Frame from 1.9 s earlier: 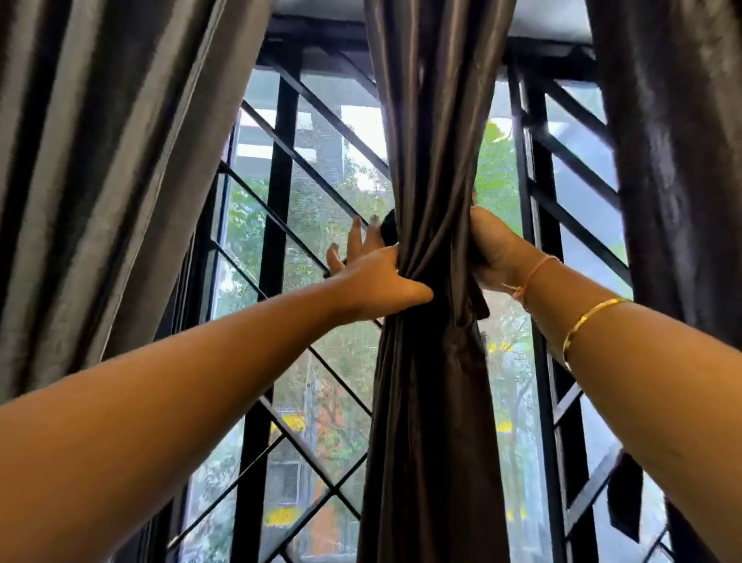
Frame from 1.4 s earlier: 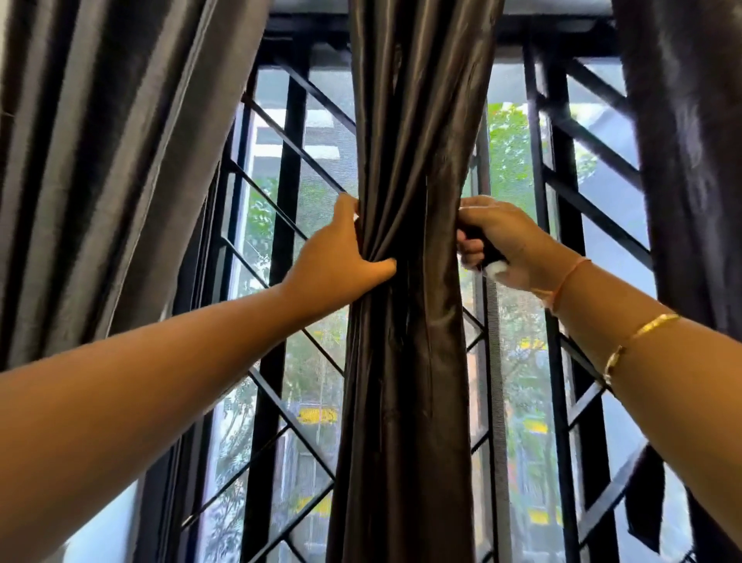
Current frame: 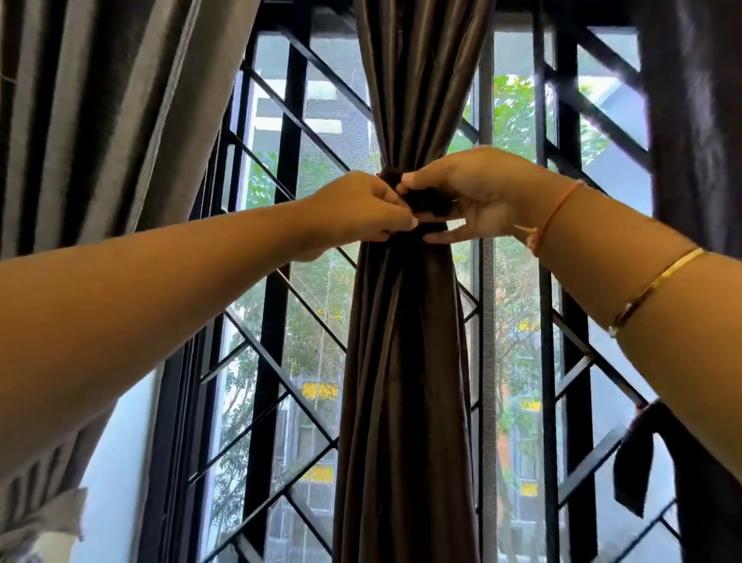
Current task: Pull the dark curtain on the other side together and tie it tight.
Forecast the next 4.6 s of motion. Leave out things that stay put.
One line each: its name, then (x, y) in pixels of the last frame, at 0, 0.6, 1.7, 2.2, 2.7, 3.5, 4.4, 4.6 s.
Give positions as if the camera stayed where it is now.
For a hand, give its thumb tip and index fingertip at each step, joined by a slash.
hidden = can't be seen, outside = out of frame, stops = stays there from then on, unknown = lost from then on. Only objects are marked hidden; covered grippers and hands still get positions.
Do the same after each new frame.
dark brown curtain: (412, 255) (409, 225) (406, 228) (411, 233) (415, 234) (401, 225) (403, 238) (408, 238)
dark fabric tie strap: (417, 203) (427, 170) (420, 174) (420, 181) (422, 178) (402, 179) (397, 191) (407, 192)
left hand: (413, 222)/(409, 226) (414, 171)/(408, 178) (415, 170)/(397, 152) (418, 175)/(399, 171) (404, 180)/(401, 163) (367, 193)/(365, 184) (374, 217)/(375, 234) (384, 228)/(393, 243)
right hand: (395, 184)/(396, 192) (422, 165)/(435, 161) (405, 147)/(415, 162) (420, 159)/(424, 144) (414, 151)/(426, 160) (445, 154)/(454, 164) (393, 176)/(432, 184) (400, 199)/(425, 197)

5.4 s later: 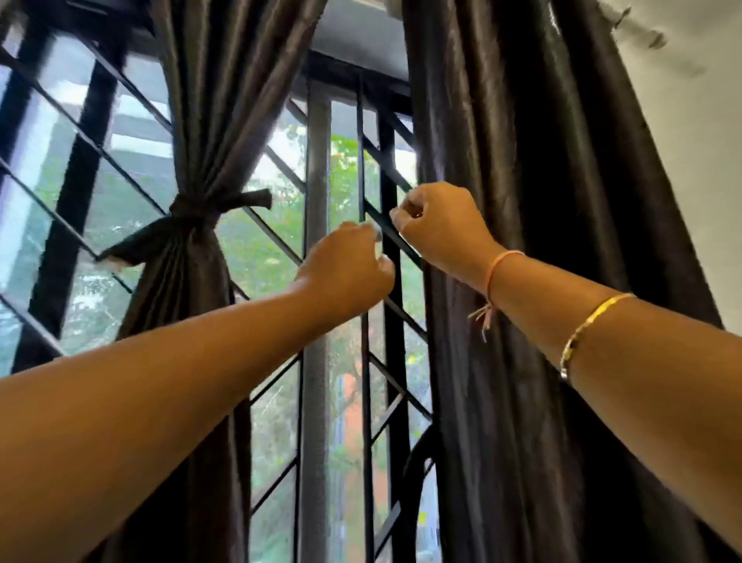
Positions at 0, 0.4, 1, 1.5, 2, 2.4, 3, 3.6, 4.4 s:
dark brown curtain: (556, 238) (606, 241) (559, 273) (457, 238) (474, 275) (545, 280) (581, 299) (584, 327) (575, 329)
left hand: (382, 250)/(376, 234) (525, 250)/(469, 187) (380, 262)/(382, 234) (263, 208)/(261, 194) (322, 269)/(341, 201) (401, 292)/(384, 205) (452, 320)/(424, 238) (442, 285)/(432, 191) (431, 245)/(428, 243)
right hand: (396, 205)/(407, 226) (506, 199)/(520, 180) (467, 250)/(469, 244) (317, 211)/(321, 171) (334, 248)/(341, 194) (405, 316)/(402, 232) (431, 342)/(424, 249) (515, 249)/(520, 219) (451, 229)/(469, 228)

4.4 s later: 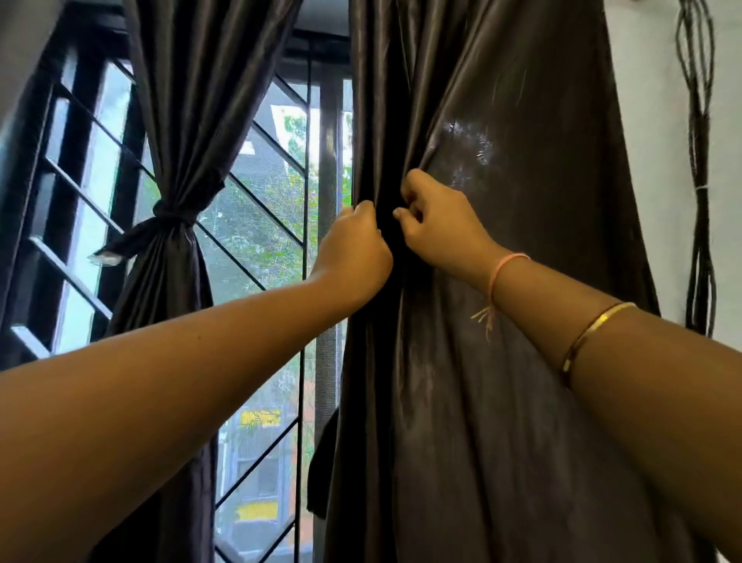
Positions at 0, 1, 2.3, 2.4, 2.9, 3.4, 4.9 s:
dark brown curtain: (493, 308) (487, 325) (512, 255) (519, 251) (489, 245) (396, 254) (442, 306)
left hand: (373, 227)/(373, 225) (363, 261)/(359, 260) (468, 270)/(461, 223) (475, 248)/(462, 201) (444, 239)/(430, 211) (374, 219)/(351, 165) (427, 394)/(434, 343)
right hand: (395, 210)/(405, 208) (380, 257)/(394, 251) (535, 221)/(545, 180) (554, 211)/(588, 144) (542, 218)/(551, 221) (386, 193)/(388, 193) (424, 382)/(411, 347)

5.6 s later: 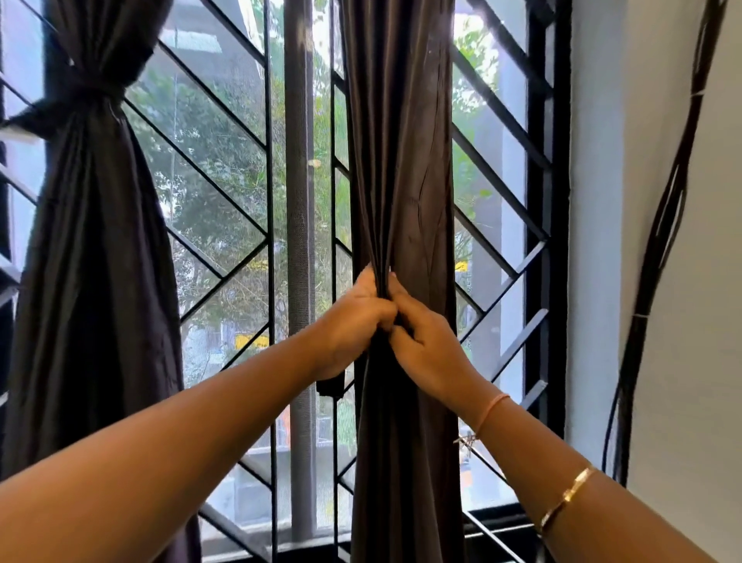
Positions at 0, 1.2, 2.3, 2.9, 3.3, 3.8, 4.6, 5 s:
dark brown curtain: (403, 221) (376, 230) (370, 233) (367, 235) (384, 235) (391, 235) (387, 238) (383, 242)
left hand: (395, 320)/(409, 272) (354, 297)/(360, 294) (347, 288)/(358, 280) (338, 286)/(347, 277) (367, 298)/(383, 302) (374, 300)/(384, 298) (370, 297)/(372, 300) (369, 301)/(363, 311)
right hand: (389, 325)/(382, 267) (363, 299)/(345, 308) (368, 329)/(356, 336) (392, 301)/(386, 316) (396, 290)/(386, 296) (405, 286)/(380, 300) (392, 294)/(369, 308) (391, 294)/(364, 294)

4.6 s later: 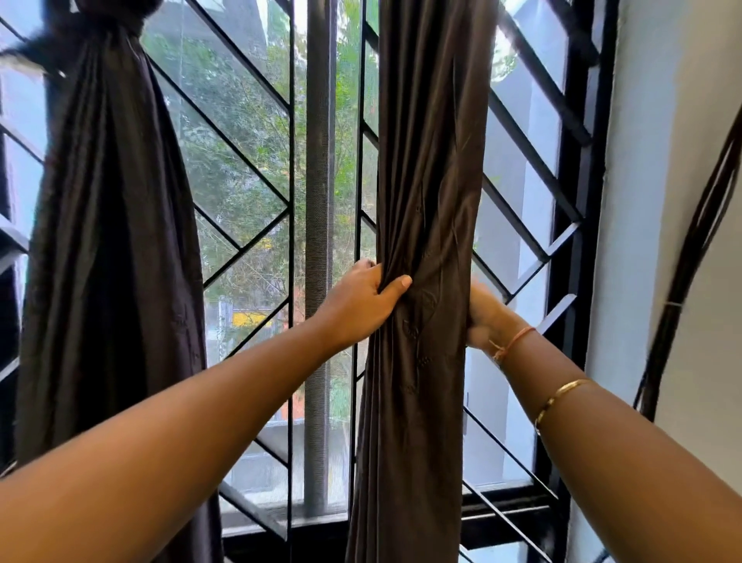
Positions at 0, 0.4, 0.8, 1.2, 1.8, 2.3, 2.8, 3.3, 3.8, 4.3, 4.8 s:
dark brown curtain: (427, 209) (423, 212) (419, 211) (418, 216) (415, 218) (411, 220) (420, 219) (416, 223) (396, 219) (383, 219) (390, 217)
dark fabric tie strap: hidden hidden (340, 333) (387, 318) (463, 295) (400, 310) (413, 321) (419, 313) (401, 291) (377, 293) (385, 291)
left hand: (407, 272)/(406, 276) (405, 276)/(393, 287) (403, 280)/(399, 288) (392, 285)/(384, 277) (406, 294)/(351, 320) (386, 292)/(402, 307) (420, 294)/(443, 308) (447, 321)/(435, 333) (398, 303)/(394, 281) (369, 292)/(366, 310) (389, 308)/(383, 309)
right hand: (427, 270)/(402, 284) (427, 270)/(404, 267) (414, 265)/(390, 267) (443, 283)/(442, 298) (440, 275)/(432, 289) (407, 317)/(396, 332) (407, 318)/(412, 321) (391, 281)/(416, 302) (408, 286)/(405, 286) (388, 298)/(397, 293) (412, 277)/(392, 278)

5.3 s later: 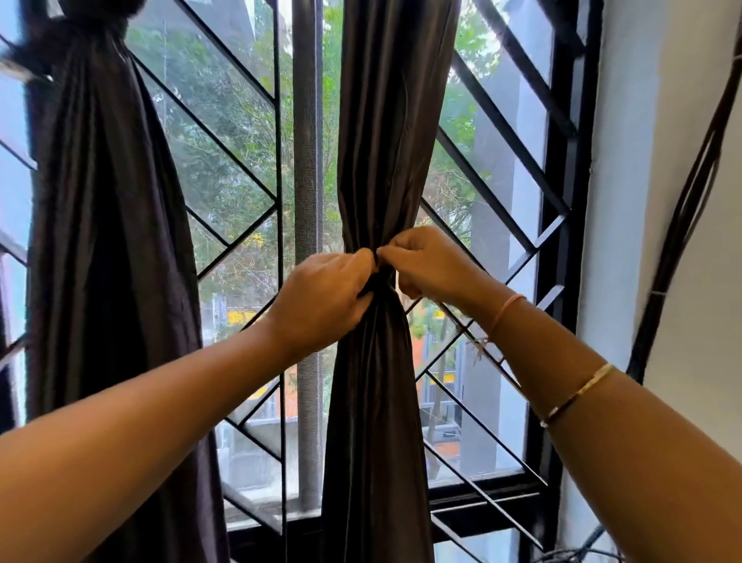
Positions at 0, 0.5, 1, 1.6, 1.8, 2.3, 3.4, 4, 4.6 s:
dark brown curtain: (378, 203) (368, 203) (371, 210) (368, 207) (367, 212) (375, 215) (395, 216) (411, 206) (406, 219)
dark fabric tie strap: (380, 279) (370, 284) (364, 291) (374, 289) (374, 279) (367, 302) (389, 287) (412, 263) (404, 297)
left hand: (369, 281)/(359, 278) (361, 275)/(354, 276) (355, 289)/(353, 273) (359, 282)/(358, 297) (368, 278)/(358, 301) (378, 306)/(370, 295) (384, 293)/(372, 297) (403, 279)/(387, 283) (394, 317)/(380, 325)
right hand: (381, 249)/(401, 270) (364, 265)/(374, 283) (368, 272)/(361, 282) (363, 283)/(367, 278) (362, 287)/(358, 277) (383, 278)/(375, 279) (397, 280)/(390, 266) (423, 238)/(426, 245) (421, 278)/(428, 270)

